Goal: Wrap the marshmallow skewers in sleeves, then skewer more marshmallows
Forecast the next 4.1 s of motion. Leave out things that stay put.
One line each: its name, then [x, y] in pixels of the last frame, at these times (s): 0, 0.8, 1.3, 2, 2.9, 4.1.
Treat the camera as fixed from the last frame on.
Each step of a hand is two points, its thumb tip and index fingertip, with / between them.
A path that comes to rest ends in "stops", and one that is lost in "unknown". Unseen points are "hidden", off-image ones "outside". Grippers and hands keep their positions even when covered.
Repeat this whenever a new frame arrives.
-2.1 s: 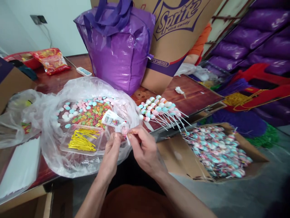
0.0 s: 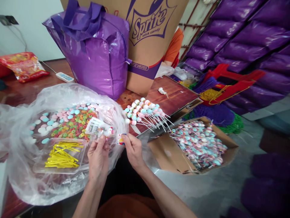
pastel marshmallow skewer: [131, 122] [131, 122] [130, 121] [128, 136] [119, 139] [114, 138]
clear printed candy sleeve: [111, 136] [113, 133] [105, 132] [107, 131] [106, 132] [110, 134]
left hand: [106, 136]/[101, 142] [105, 131]/[103, 137] [99, 131]/[99, 134] [98, 127]/[98, 132] [98, 132]/[98, 137] [113, 134]/[114, 133]
right hand: [123, 135]/[128, 146] [127, 129]/[130, 140] [141, 119]/[139, 122] [145, 141]/[142, 144] [135, 147]/[130, 150] [129, 145]/[125, 150]

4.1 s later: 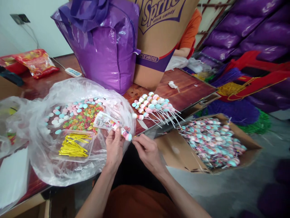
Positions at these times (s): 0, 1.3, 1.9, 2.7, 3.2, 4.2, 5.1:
pastel marshmallow skewer: [121, 131] [109, 128] [44, 150] [55, 140] [91, 129] [105, 126] [116, 156]
clear printed candy sleeve: [117, 128] [110, 128] [48, 149] [57, 139] [93, 129] [106, 126] [115, 155]
gold twist tie: hidden hidden hidden [74, 142] [93, 142] [105, 139] [124, 136]
left hand: [120, 127]/[121, 127] [116, 132]/[120, 132] [55, 161]/[65, 158] [61, 150]/[63, 153] [92, 143]/[90, 144] [105, 140]/[106, 138] [113, 131]/[120, 134]
right hand: [136, 139]/[132, 144] [119, 142]/[120, 151] [79, 154]/[82, 163] [80, 145]/[80, 145] [95, 141]/[97, 144] [108, 138]/[110, 141] [128, 136]/[127, 141]

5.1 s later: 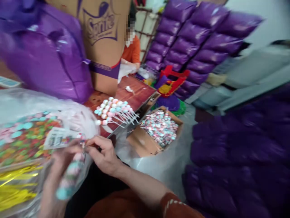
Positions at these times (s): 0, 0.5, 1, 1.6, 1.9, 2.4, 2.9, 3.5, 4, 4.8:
pastel marshmallow skewer: [72, 174] [119, 127] hidden hidden hidden hidden hidden hidden hidden hidden
clear printed candy sleeve: [72, 174] [119, 127] hidden hidden hidden hidden hidden hidden hidden hidden
gold twist tie: [83, 148] [127, 141] hidden hidden hidden hidden hidden hidden hidden hidden
pastel marshmallow skewer: [101, 122] [101, 122] [101, 122] [101, 122] [101, 122] [101, 122] [104, 123] [111, 122] [102, 132] [92, 140]
clear printed candy sleeve: hidden hidden [70, 135] [78, 139] [77, 146] [85, 142] [77, 137] [76, 133] [77, 136] [81, 140]
left hand: [67, 147]/[80, 147] [116, 139]/[112, 136] [72, 137]/[73, 138] [76, 145]/[80, 148] [80, 141]/[75, 145] [79, 139]/[77, 147] [69, 137]/[68, 142] [68, 137]/[69, 138] [69, 135]/[68, 140] [74, 136]/[77, 139]
right hand: [88, 147]/[87, 152] [130, 140]/[127, 145] unknown

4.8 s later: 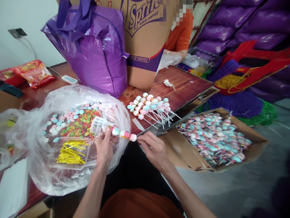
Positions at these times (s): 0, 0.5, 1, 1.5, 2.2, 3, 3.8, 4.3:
pastel marshmallow skewer: [123, 134] [112, 132] [92, 134] [45, 160] [33, 165] [68, 143] [86, 133] [97, 132]
clear printed candy sleeve: [114, 131] [111, 132] [92, 134] [44, 160] [30, 167] [66, 144] [85, 133] [96, 132]
gold twist tie: hidden hidden hidden hidden hidden [67, 159] [83, 148] [95, 148]
left hand: [109, 127]/[111, 130] [115, 131]/[119, 131] [101, 138]/[106, 134] [56, 172]/[65, 162] [40, 176]/[40, 180] [64, 159]/[64, 160] [83, 147]/[84, 149] [96, 144]/[96, 149]
right hand: [141, 139]/[136, 141] [128, 140]/[123, 141] [110, 147]/[111, 153] [62, 163]/[72, 175] [74, 150]/[73, 152] [65, 160]/[71, 156] [90, 146]/[94, 149] [98, 145]/[102, 149]

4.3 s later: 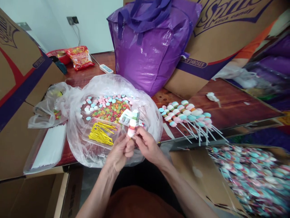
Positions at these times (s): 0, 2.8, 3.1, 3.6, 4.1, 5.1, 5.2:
clear printed candy sleeve: hidden hidden [134, 119] [137, 121] [132, 119] [145, 126] [144, 128]
right hand: [134, 136]/[136, 141] [216, 159]/[212, 156] [187, 150]/[183, 144] [142, 124]/[142, 130] [135, 125]/[138, 130] [153, 130]/[155, 139] [153, 131]/[157, 142]

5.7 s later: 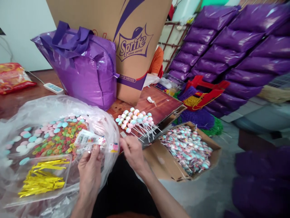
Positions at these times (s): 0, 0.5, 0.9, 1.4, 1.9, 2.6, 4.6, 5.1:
clear printed candy sleeve: [103, 147] [99, 142] [93, 140] [96, 145] [96, 147] [93, 147] outside [11, 174]
pastel marshmallow skewer: hidden [143, 116] [120, 139] [114, 150] [108, 150] [100, 151] outside [12, 175]
left hand: [99, 146]/[95, 150] [94, 139]/[92, 143] [89, 138]/[89, 142] [93, 142]/[93, 145] [93, 145]/[93, 148] [93, 145]/[96, 145] outside [14, 191]/[14, 192]
right hand: [122, 137]/[125, 148] [148, 120]/[146, 123] [138, 145]/[136, 147] [135, 151]/[132, 154] [126, 155]/[125, 160] [116, 159]/[115, 166] [55, 176]/[51, 177] [40, 181]/[38, 186]

